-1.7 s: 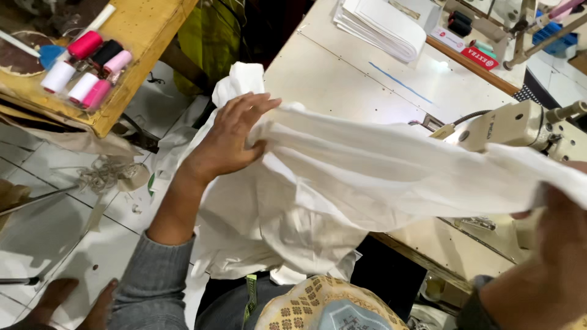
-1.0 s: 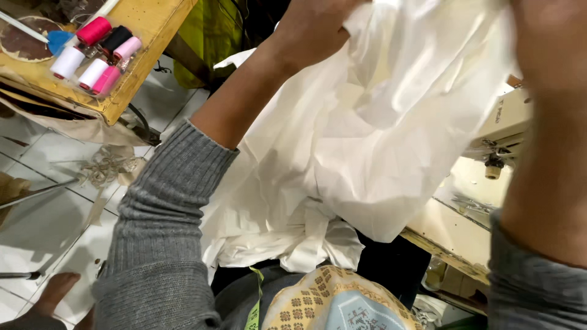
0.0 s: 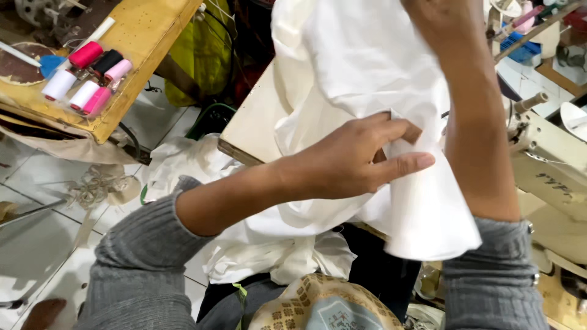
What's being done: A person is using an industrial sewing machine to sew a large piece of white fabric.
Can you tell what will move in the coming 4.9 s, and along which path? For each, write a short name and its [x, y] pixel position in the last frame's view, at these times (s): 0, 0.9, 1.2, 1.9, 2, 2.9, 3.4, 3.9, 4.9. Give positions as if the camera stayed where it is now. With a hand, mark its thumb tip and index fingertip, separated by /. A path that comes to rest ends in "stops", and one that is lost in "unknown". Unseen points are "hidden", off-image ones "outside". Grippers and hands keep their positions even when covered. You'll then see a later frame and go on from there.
large white fabric garment: [353, 110] [350, 157] [329, 163] [301, 187] [303, 187] [311, 177] [310, 199] [411, 271] [306, 227]
left hand: [422, 154]/[409, 148] [331, 76]/[348, 70] [349, 71]/[351, 77] [351, 60]/[345, 24] [346, 59]/[342, 21] [395, 220]/[417, 211] [261, 66]/[274, 88] [227, 89]/[232, 140] [359, 313]/[363, 309]

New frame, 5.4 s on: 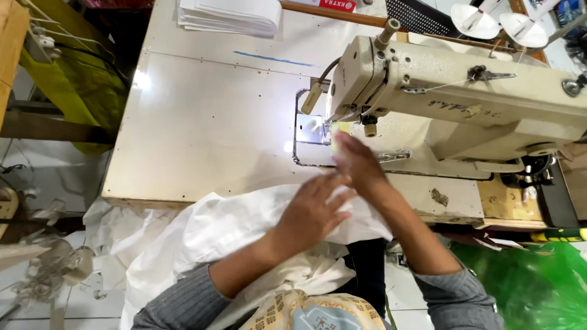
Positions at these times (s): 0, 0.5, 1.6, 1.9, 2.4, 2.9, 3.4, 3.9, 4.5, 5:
large white fabric garment: [243, 238] [243, 254] [226, 272] [231, 273] [243, 262] [254, 260] [253, 260] [252, 266] [253, 266] [257, 259]
left hand: [353, 215]/[356, 190] [291, 215]/[285, 210] [285, 217]/[283, 221] [294, 258]/[315, 228] [302, 183]/[313, 184] [290, 192]/[283, 209] [276, 222]/[295, 205] [287, 217]/[307, 211] [304, 224]/[316, 210] [315, 215]/[317, 206]
right hand: [339, 166]/[337, 140] [254, 111]/[250, 93] [284, 308]/[291, 294] [332, 277]/[337, 276] [315, 288]/[319, 291] [348, 220]/[344, 206] [322, 207]/[314, 207] [322, 204]/[332, 235] [324, 203]/[328, 232] [328, 198]/[328, 199]

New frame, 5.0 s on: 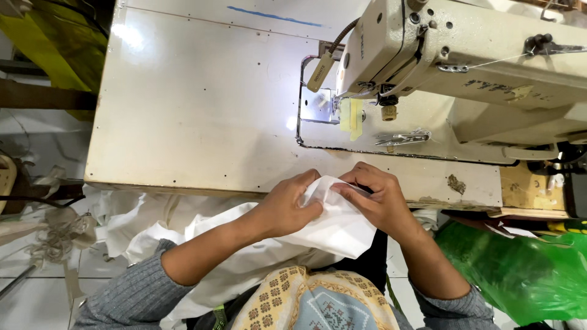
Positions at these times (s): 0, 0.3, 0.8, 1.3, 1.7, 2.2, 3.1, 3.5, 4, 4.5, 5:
large white fabric garment: [257, 249] [263, 252] [263, 253] [264, 251] [265, 241] [261, 237] [254, 239] [258, 242] [274, 246] [256, 237] [239, 195]
left hand: [320, 203]/[322, 191] [328, 203]/[322, 201] [328, 219]/[321, 201] [329, 218]/[325, 207] [310, 189]/[311, 176] [311, 178]/[314, 166] [293, 203]/[297, 206] [312, 191]/[312, 191] [321, 180]/[321, 180] [320, 237]/[304, 232] [245, 188]/[235, 171]
right hand: [335, 185]/[335, 186] [344, 181]/[336, 196] [334, 183]/[331, 191] [334, 188]/[330, 191] [354, 204]/[347, 184] [328, 176]/[327, 170] [337, 196]/[324, 195] [344, 194]/[324, 198] [333, 185]/[329, 182] [327, 177]/[325, 188] [278, 185]/[275, 193]

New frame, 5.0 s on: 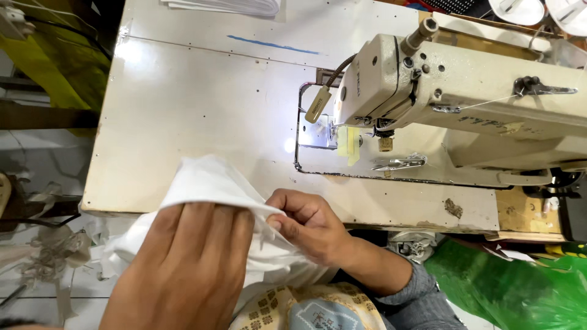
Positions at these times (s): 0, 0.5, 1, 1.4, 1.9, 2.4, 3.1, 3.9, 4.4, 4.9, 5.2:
large white fabric garment: [234, 234] [273, 225] [274, 222] [284, 232] [287, 233] [287, 231] [288, 219] stops
left hand: [240, 229]/[230, 210] [324, 185]/[339, 155] [321, 182]/[321, 169] [316, 221]/[325, 182] [329, 189]/[309, 190] [311, 180]/[317, 177] [324, 170]/[324, 175] [318, 174]/[319, 167] [318, 181]/[323, 175] [314, 161]/[315, 153] [316, 167]/[316, 159]
right hand: [273, 221]/[271, 227] [342, 158]/[345, 157] [343, 202]/[336, 173] [373, 193]/[365, 195] [331, 186]/[328, 170] [331, 176]/[330, 167] [332, 168]/[332, 165] [333, 168]/[331, 164] stops

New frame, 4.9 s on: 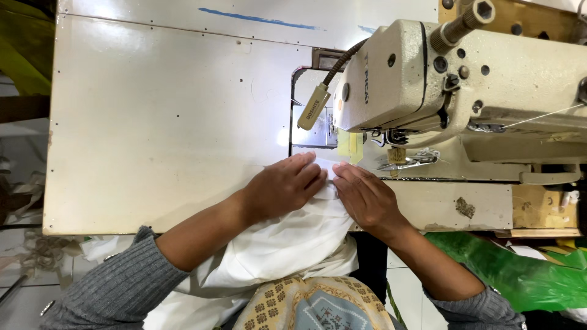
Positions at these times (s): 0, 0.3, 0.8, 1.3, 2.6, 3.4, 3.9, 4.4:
large white fabric garment: [280, 243] [281, 243] [267, 250] [228, 279] [238, 194] [239, 189] [242, 187] [244, 192]
left hand: [310, 169]/[311, 159] [312, 175]/[313, 165] [308, 192]/[322, 185] [351, 222]/[323, 182] [306, 178]/[331, 152] [306, 167]/[333, 145] stops
right hand: [334, 184]/[333, 179] [333, 187]/[332, 179] [337, 194]/[328, 179] [347, 198]/[329, 181] [351, 188]/[337, 166] [350, 180]/[340, 158] [351, 174]/[337, 151] [351, 173]/[343, 154]

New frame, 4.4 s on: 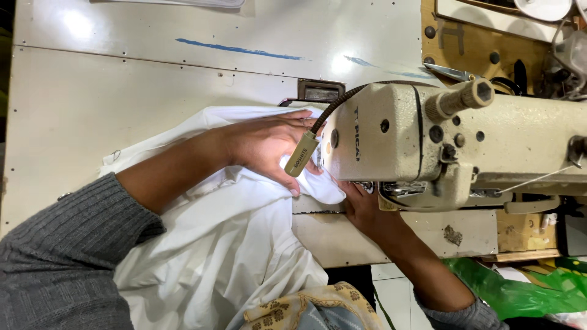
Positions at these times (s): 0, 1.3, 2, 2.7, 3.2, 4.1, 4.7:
large white fabric garment: [229, 225] [185, 279] [196, 240] [197, 260] [172, 245] [174, 248] [173, 242]
left hand: [294, 198]/[319, 175] [289, 247]/[254, 197] [160, 103]/[169, 102] [305, 233]/[300, 221] [310, 243]/[308, 232] [328, 263]/[330, 263] [319, 250]/[320, 265]
right hand: [340, 197]/[332, 179] [332, 212]/[327, 205] [318, 260]/[340, 268] [337, 231]/[333, 217] [330, 231]/[331, 214] [332, 234]/[321, 227] [340, 232]/[333, 232]

